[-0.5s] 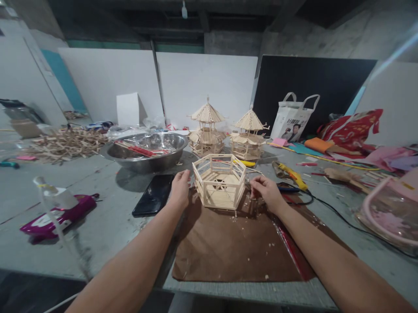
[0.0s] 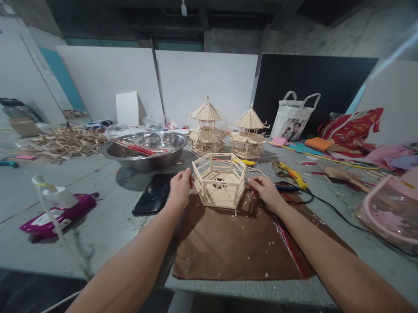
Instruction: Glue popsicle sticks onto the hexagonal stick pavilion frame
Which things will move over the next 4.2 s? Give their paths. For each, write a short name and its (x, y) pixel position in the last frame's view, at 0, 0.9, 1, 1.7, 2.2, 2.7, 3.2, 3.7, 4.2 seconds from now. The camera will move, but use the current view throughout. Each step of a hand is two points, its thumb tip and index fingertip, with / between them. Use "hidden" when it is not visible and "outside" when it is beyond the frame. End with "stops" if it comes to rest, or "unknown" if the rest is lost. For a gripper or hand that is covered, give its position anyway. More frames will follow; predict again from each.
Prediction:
left hand: (191, 169)/(192, 180) (191, 167)/(194, 186) (188, 166)/(190, 184) (193, 171)/(194, 179) (193, 174)/(194, 180) (184, 169)/(186, 175) (194, 173)/(195, 176) (186, 169)/(188, 172) (257, 252)/(242, 245)
right hand: (247, 181)/(250, 185) (240, 198)/(241, 203) (239, 200)/(240, 204) (226, 223)/(223, 223) (227, 220)/(223, 223) (231, 263)/(235, 269) (239, 281)/(247, 283) (266, 228)/(260, 248) (278, 173)/(273, 181)

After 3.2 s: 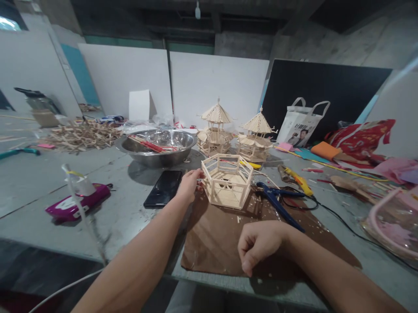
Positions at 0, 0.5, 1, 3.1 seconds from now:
left hand: (202, 171)/(203, 174) (196, 167)/(198, 169) (261, 250)/(247, 243) (201, 169)/(208, 171)
right hand: (245, 274)/(252, 277) (274, 226)/(266, 246) (287, 176)/(281, 183) (221, 161)/(219, 161)

